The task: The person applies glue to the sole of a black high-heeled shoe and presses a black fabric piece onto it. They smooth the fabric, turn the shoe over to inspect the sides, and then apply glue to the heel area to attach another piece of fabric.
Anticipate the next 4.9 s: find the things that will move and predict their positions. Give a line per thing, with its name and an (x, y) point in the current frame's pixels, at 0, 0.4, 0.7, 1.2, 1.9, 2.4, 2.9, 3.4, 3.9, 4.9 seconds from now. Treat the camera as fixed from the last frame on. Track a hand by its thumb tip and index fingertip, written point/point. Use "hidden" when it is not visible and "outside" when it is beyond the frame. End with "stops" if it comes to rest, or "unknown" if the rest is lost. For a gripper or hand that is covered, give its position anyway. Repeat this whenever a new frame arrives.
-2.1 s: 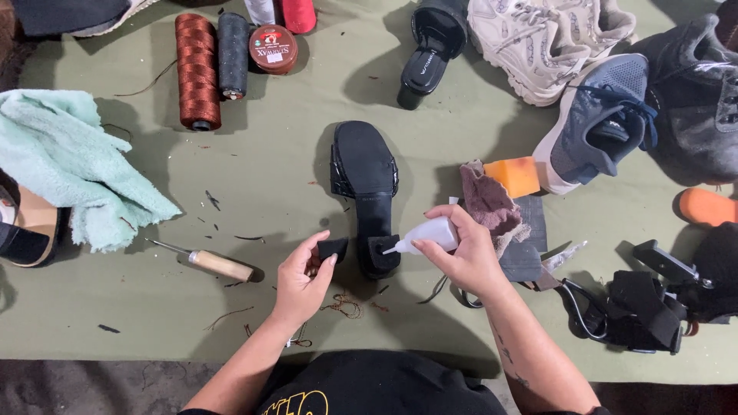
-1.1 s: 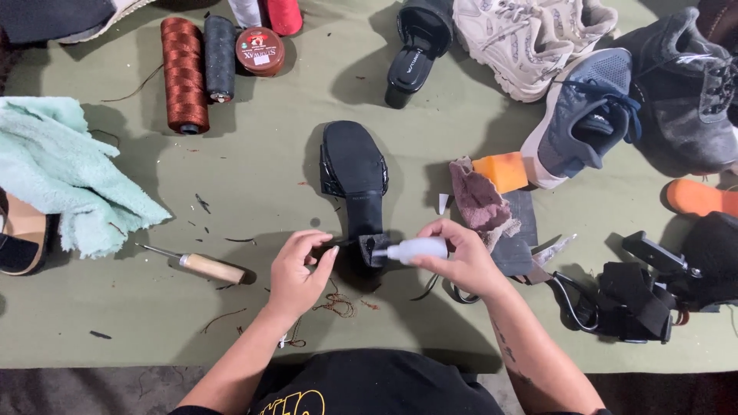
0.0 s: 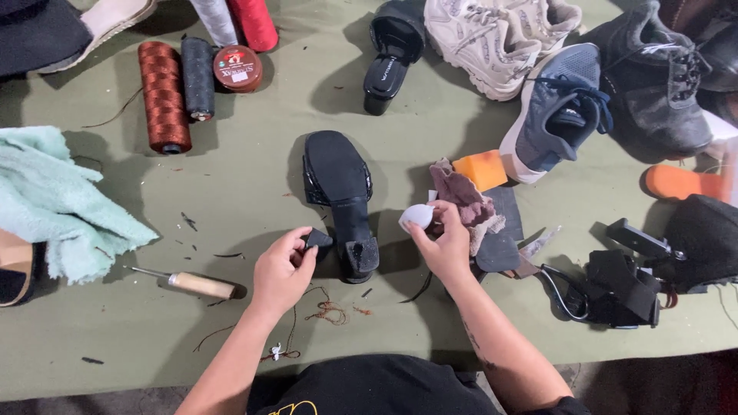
black high-heeled sandal: (344, 203) (344, 203) (345, 197) (342, 179) (341, 169) (363, 200) stops
small white glue bottle: (416, 218) (414, 225) (407, 258) (408, 273) (417, 177) (423, 128) stops
small black fabric piece: (318, 240) (311, 234) (311, 234) (311, 234) (311, 234) (311, 234) (311, 234) (306, 232) (356, 243) (377, 255)
left hand: (311, 251)/(309, 232) (340, 275)/(323, 231) (370, 274)/(357, 242) (344, 262)/(355, 243) (361, 261)/(353, 232) (388, 287)/(369, 251) (362, 289)/(348, 243) (313, 246)/(298, 218) (343, 238)/(357, 246) (378, 280)/(373, 245)
right hand: (410, 225)/(430, 207) (404, 232)/(414, 211) (399, 277)/(412, 244) (399, 287)/(409, 258) (408, 185)/(428, 172) (415, 136)/(435, 129) (411, 156)/(451, 129) (430, 215)/(443, 197) (385, 245)/(385, 229) (389, 242)/(391, 239)

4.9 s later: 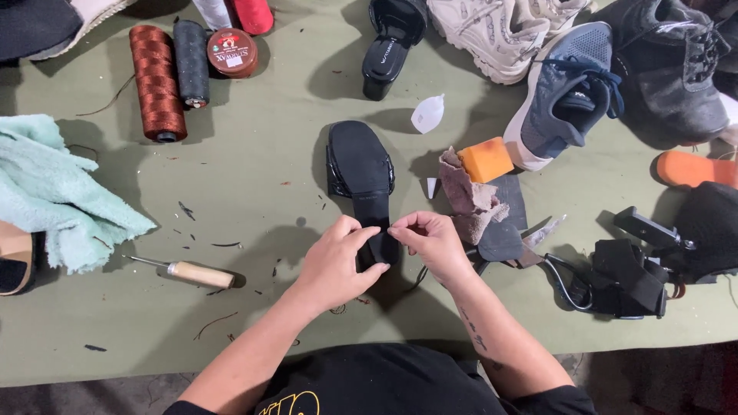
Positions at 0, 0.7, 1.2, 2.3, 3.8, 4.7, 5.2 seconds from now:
left hand: (381, 271)/(376, 235) (377, 273)/(375, 236) (380, 266)/(375, 233) (381, 264)/(373, 231) (364, 252)/(367, 243) (372, 245)/(373, 241) (372, 245)/(372, 242)
right hand: (392, 232)/(394, 229) (385, 238)/(390, 232) (383, 241)/(388, 233) (388, 242)/(385, 238) (378, 249)/(374, 246) (384, 240)/(378, 244) (380, 239)/(376, 248)

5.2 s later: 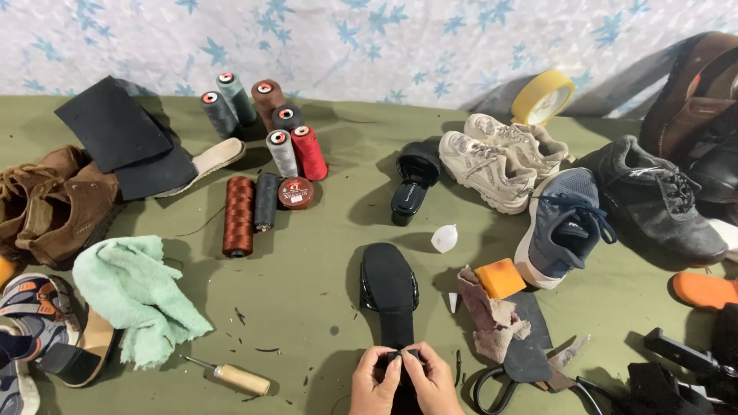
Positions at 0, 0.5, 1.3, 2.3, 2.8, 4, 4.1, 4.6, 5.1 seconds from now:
small black fabric piece: (398, 356) (398, 355) (397, 355) (402, 356) (402, 361) (396, 359) (397, 360) (398, 369) (394, 378)
left hand: (398, 358)/(398, 356) (398, 358)/(399, 358) (398, 358)/(397, 361) (396, 368)/(400, 349) (397, 370)/(399, 352) (396, 370)/(400, 351) (396, 369)/(400, 351) (378, 387)/(380, 360) (375, 387)/(376, 367)
right hand: (406, 353)/(402, 362) (406, 353)/(403, 362) (405, 354)/(401, 362) (404, 354)/(400, 361) (403, 361)/(400, 362) (406, 351)/(405, 365) (405, 351)/(405, 364) (396, 389)/(398, 357) (387, 409)/(394, 364)

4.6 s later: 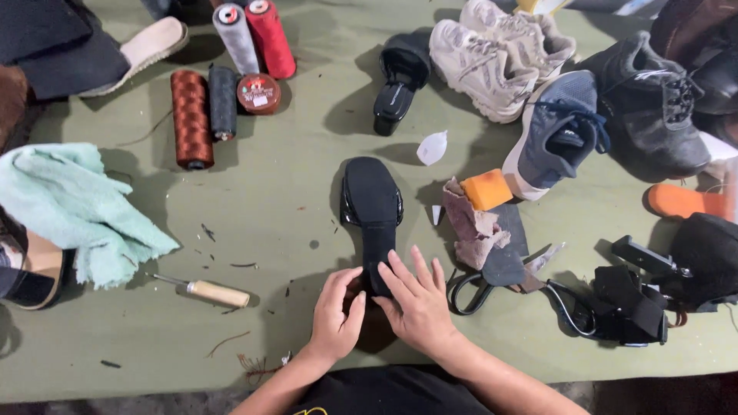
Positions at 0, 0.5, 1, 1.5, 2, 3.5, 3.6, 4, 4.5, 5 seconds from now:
black high-heeled sandal: (376, 224) (376, 227) (376, 226) (375, 225) (375, 225) (386, 244) (392, 240) (403, 234) (381, 232) (377, 227)
left hand: (360, 295)/(361, 271) (357, 295)/(358, 277) (356, 294)/(358, 277) (360, 297)/(360, 279) (358, 296)/(359, 280) (383, 290)/(375, 267) (377, 288)/(377, 269) (381, 294)/(386, 276) (378, 301)/(378, 285) (379, 299)/(374, 278)
right hand: (378, 296)/(380, 267) (369, 314)/(376, 273) (366, 313)/(370, 265) (372, 309)/(369, 264) (373, 296)/(361, 260) (376, 322)/(384, 270) (371, 316)/(377, 273) (373, 315)/(389, 261) (363, 320)/(393, 243) (373, 310)/(377, 273)

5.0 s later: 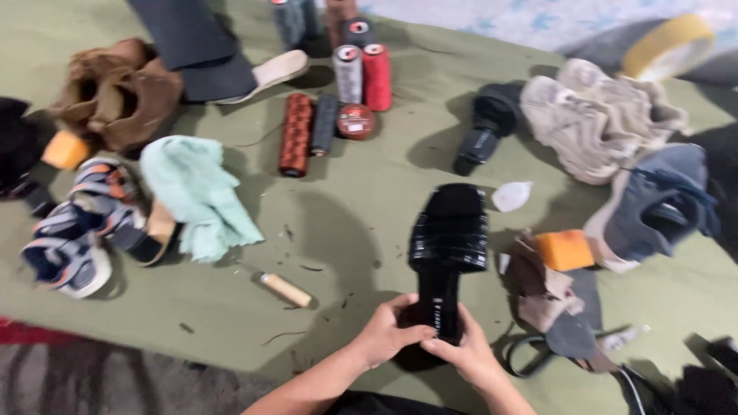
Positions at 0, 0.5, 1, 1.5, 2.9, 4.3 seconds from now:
black high-heeled sandal: (445, 261) (467, 264) (467, 268) (460, 272) (446, 253) (438, 260)

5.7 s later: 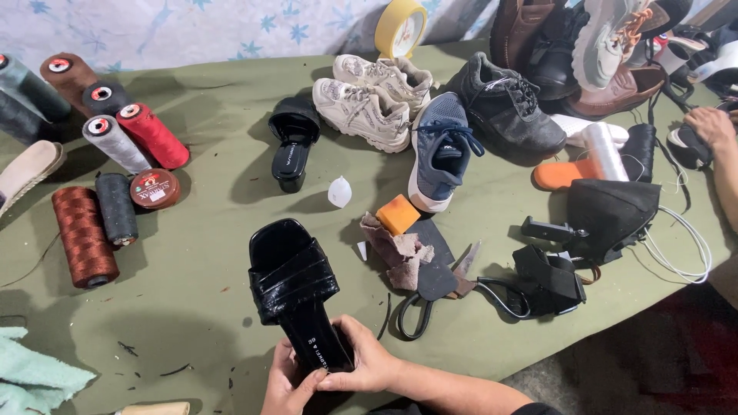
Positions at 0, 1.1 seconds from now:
right hand: (322, 384)/(322, 332) (322, 375)/(318, 315)

